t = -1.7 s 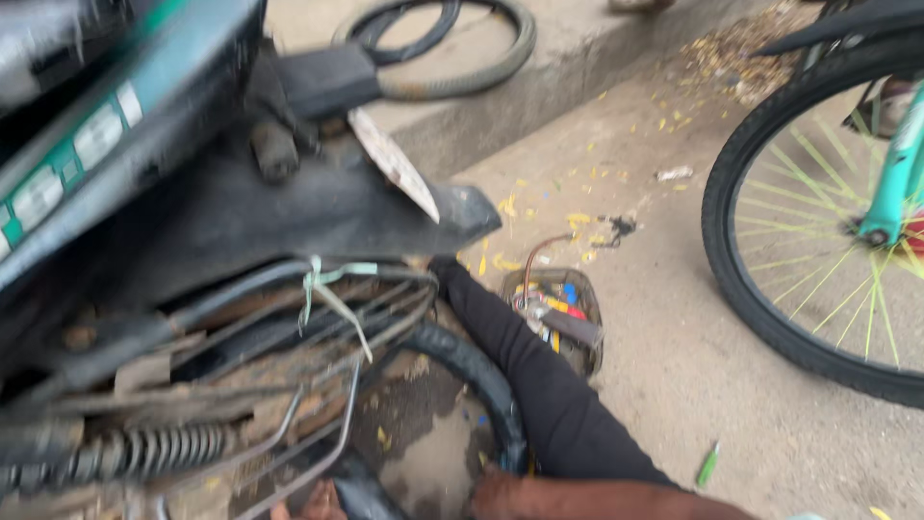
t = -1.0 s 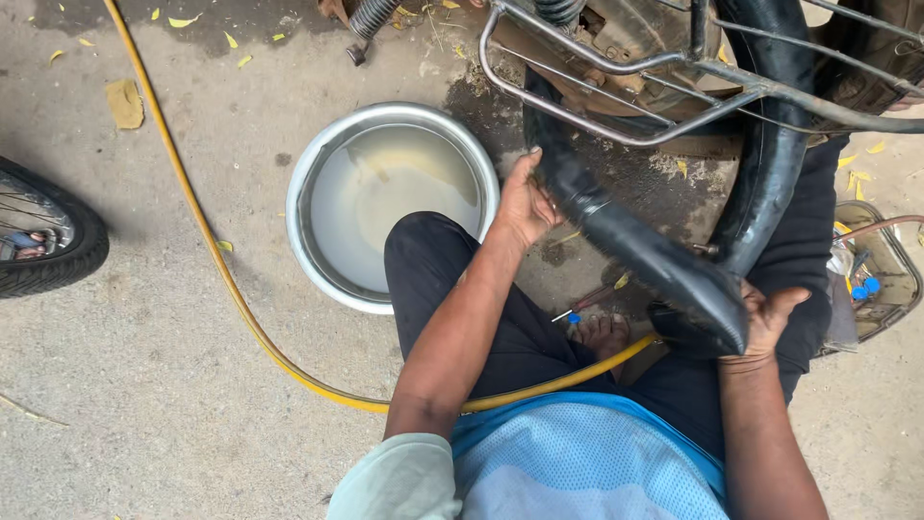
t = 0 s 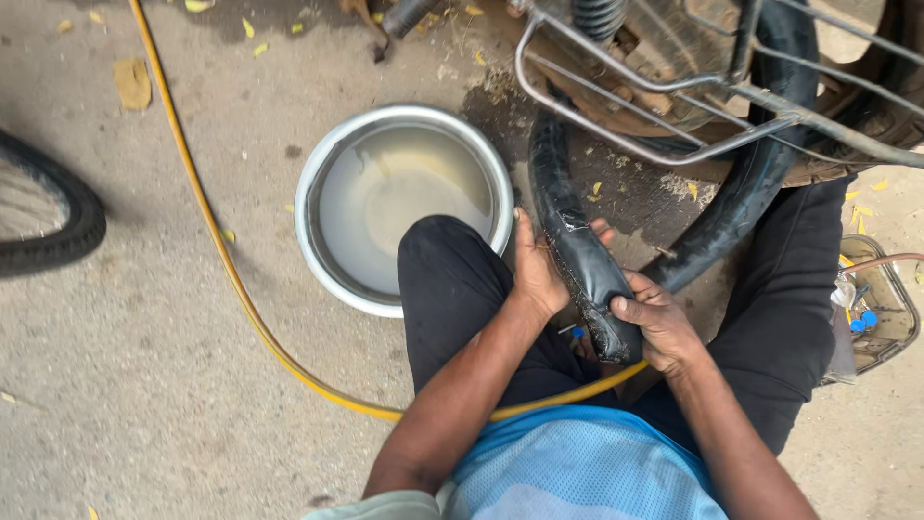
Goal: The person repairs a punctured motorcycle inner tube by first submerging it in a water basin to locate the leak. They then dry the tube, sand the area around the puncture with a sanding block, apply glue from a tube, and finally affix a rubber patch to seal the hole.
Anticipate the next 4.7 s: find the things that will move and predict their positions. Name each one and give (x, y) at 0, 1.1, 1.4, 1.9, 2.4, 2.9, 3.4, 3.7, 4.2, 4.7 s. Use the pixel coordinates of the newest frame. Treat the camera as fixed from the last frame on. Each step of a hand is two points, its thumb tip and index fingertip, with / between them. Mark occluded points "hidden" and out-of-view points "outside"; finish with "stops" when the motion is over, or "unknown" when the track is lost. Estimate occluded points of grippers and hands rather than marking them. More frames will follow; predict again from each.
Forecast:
black rubber inner tube: (589, 267) (563, 243) (589, 218) (587, 220) (586, 219) (586, 220) (585, 221) (586, 221) (578, 216) (576, 218)
left hand: (514, 207)/(584, 207) (582, 248)/(578, 239) (607, 246)/(591, 226) (605, 249)/(583, 233) (605, 250)/(586, 234) (606, 250)/(588, 233) (605, 251)/(584, 233) (605, 251)/(584, 234) (602, 250)/(577, 228) (603, 252)/(585, 234)
right hand: (617, 301)/(597, 275) (638, 276)/(651, 262) (657, 266)/(650, 229) (665, 266)/(656, 246) (663, 266)/(652, 247) (656, 261)/(646, 246) (654, 261)/(646, 245) (656, 262)/(646, 244) (682, 281)/(676, 263) (685, 274)/(681, 258)

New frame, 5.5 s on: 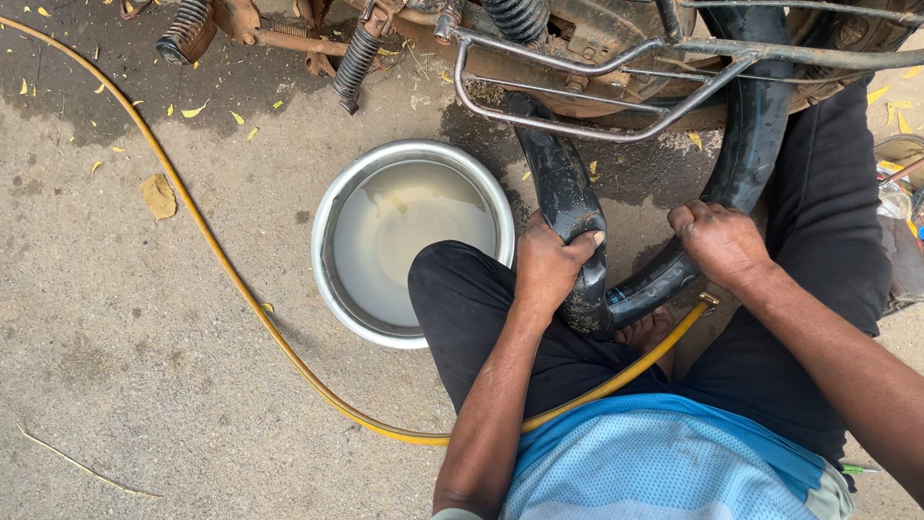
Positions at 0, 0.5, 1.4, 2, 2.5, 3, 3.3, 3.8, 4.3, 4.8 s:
black rubber inner tube: (572, 205) (572, 208) (576, 227) (572, 216) (599, 223) (584, 232) (581, 236) (578, 237) (583, 230) (571, 205)
thin small twig: hidden hidden (586, 219) (607, 203) (674, 227) hidden hidden hidden hidden hidden
left hand: (598, 237)/(575, 221) (598, 239)/(563, 225) (608, 256)/(596, 243) (586, 246)/(575, 226) (514, 205)/(482, 191) (461, 180)/(467, 191) (544, 193)/(555, 193) (437, 200)/(439, 209) (542, 203)/(535, 197) (590, 228)/(594, 218)
right hand: (691, 229)/(685, 219) (676, 230)/(677, 221) (595, 219)/(594, 212) (621, 206)/(621, 189) (616, 241)/(605, 232) (599, 240)/(589, 237) (597, 241)/(587, 237) (594, 244)/(584, 244) (601, 239)/(590, 234) (615, 223)/(625, 212)

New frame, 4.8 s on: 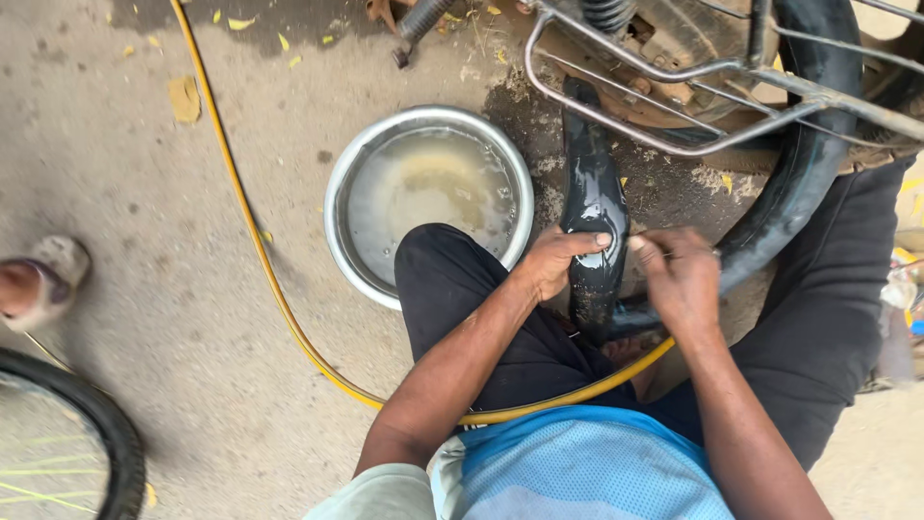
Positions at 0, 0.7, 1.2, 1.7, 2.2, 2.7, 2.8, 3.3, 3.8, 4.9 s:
black rubber inner tube: (595, 214) (613, 224) (598, 235) (596, 236) (585, 225) (589, 218) (585, 219) (581, 218) (547, 236) (591, 239)
sandpaper-wrapped sanding block: (886, 344) (886, 344) (886, 344) (886, 344) (886, 344) (886, 344) (886, 344) (886, 344) (886, 344) (906, 467)
thin small twig: hidden (646, 216) (605, 165) hidden hidden hidden hidden hidden hidden hidden
left hand: (608, 240)/(613, 232) (629, 264)/(615, 243) (612, 273)/(601, 258) (609, 272)/(594, 240) (556, 220)/(572, 223) (589, 246)/(587, 225) (584, 246)/(582, 224) (578, 248)/(581, 227) (541, 244)/(549, 218) (582, 244)/(583, 226)
right hand: (633, 241)/(646, 233) (665, 205)/(662, 214) (628, 170)/(621, 160) (617, 235)/(619, 247) (599, 238)/(600, 249) (610, 230)/(609, 244) (604, 230)/(603, 245) (599, 231)/(597, 242) (890, 313)/(896, 301) (915, 426)/(910, 390)

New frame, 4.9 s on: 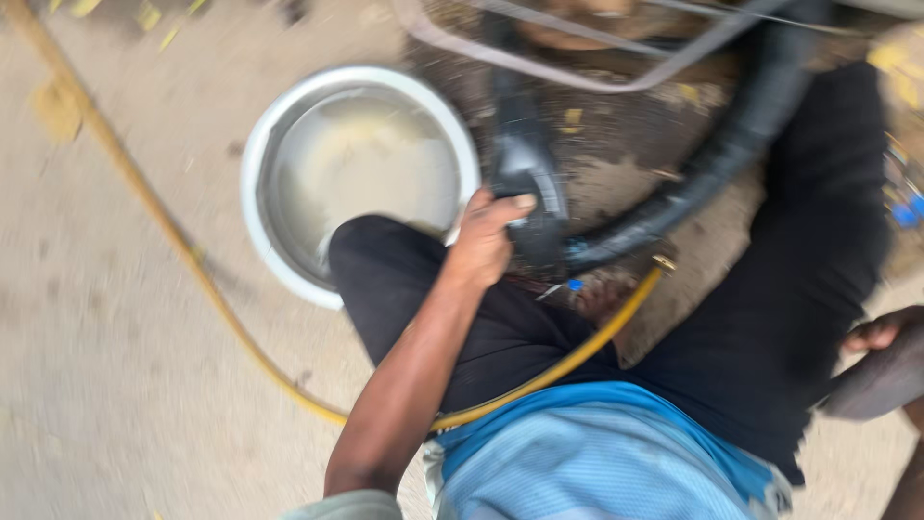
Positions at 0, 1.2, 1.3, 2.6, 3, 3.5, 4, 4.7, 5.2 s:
black rubber inner tube: (531, 195) (545, 198) (543, 198) (552, 177) (545, 172) (539, 196) (535, 151) (549, 175) (542, 145)
sandpaper-wrapped sanding block: (881, 378) (427, 117) (521, 95) (598, 174) (595, 157) (623, 202) (570, 256) (618, 203) (561, 264)
left hand: (522, 204)/(522, 181) (550, 241)/(536, 201) (550, 245)/(539, 208) (554, 251)/(542, 244) (544, 251)/(533, 234) (541, 245)/(519, 201) (533, 251)/(530, 208) (527, 247)/(527, 217) (525, 249)/(522, 219)
right hand: (889, 341)/(883, 299) (354, 73)/(373, 70) (464, 85)/(476, 17) (603, 176)/(655, 107) (593, 131)/(614, 117) (617, 171)/(676, 92) (565, 243)/(611, 166) (619, 181)/(670, 109) (553, 231)/(585, 148)

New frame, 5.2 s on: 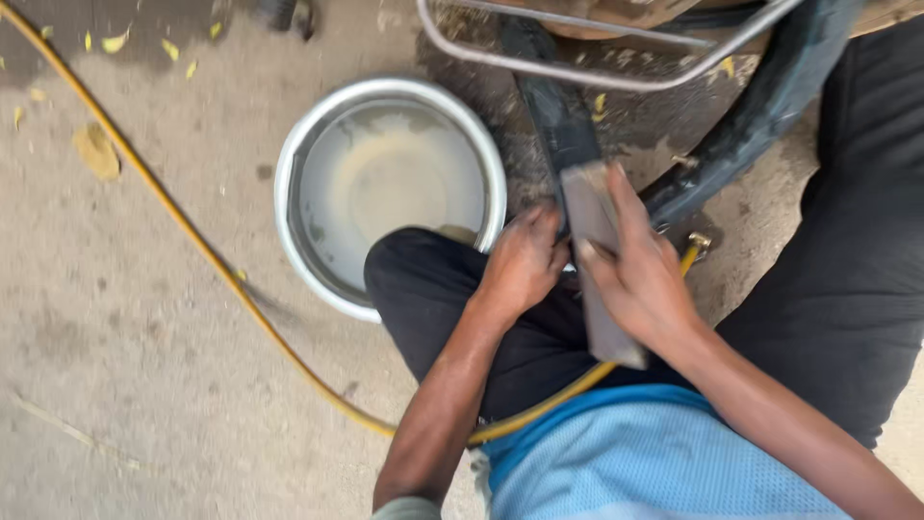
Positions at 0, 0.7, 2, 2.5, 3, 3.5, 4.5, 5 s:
black rubber inner tube: (569, 137) (575, 170) (562, 131) (551, 157) (559, 209) (575, 168) (567, 154) (543, 130)
sandpaper-wrapped sanding block: (601, 264) (653, 206) (603, 249) (598, 139) (660, 235) (635, 156) (597, 277) (587, 193)
right hand: (588, 230)/(619, 144) (650, 175)/(700, 94) (602, 222)/(641, 143) (590, 137)/(617, 90) (646, 220)/(688, 134) (630, 104)/(657, 61) (594, 233)/(626, 151) (598, 191)/(633, 119)

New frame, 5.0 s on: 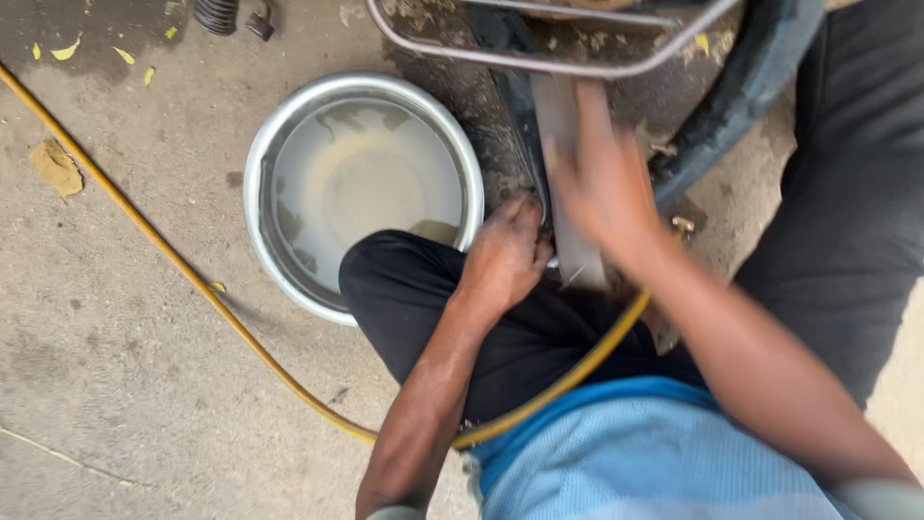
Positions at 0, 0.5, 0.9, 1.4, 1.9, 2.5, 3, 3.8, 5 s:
black rubber inner tube: (520, 116) (533, 145) (537, 146) (540, 196) (528, 118) (556, 151) (559, 163) (560, 94) (557, 186)
sandpaper-wrapped sanding block: (569, 181) (581, 123) (581, 138) (668, 203) (579, 198) (613, 134) (637, 205) hidden (628, 221)
left hand: (546, 239)/(539, 207) (549, 241)/(538, 210) (551, 243)/(542, 208) (560, 236)/(550, 203) (567, 233)/(552, 209) (566, 231)/(542, 219) (562, 228)/(544, 225) (581, 195)/(572, 176) (575, 240)/(541, 217)
right hand: (580, 177)/(612, 99) (574, 99)/(607, 16) (589, 108)/(609, 39) (651, 185)/(666, 110) (573, 175)/(594, 76) (607, 95)/(632, 29) (626, 179)/(676, 89) (554, 117)/(582, 81) (602, 195)/(596, 190)

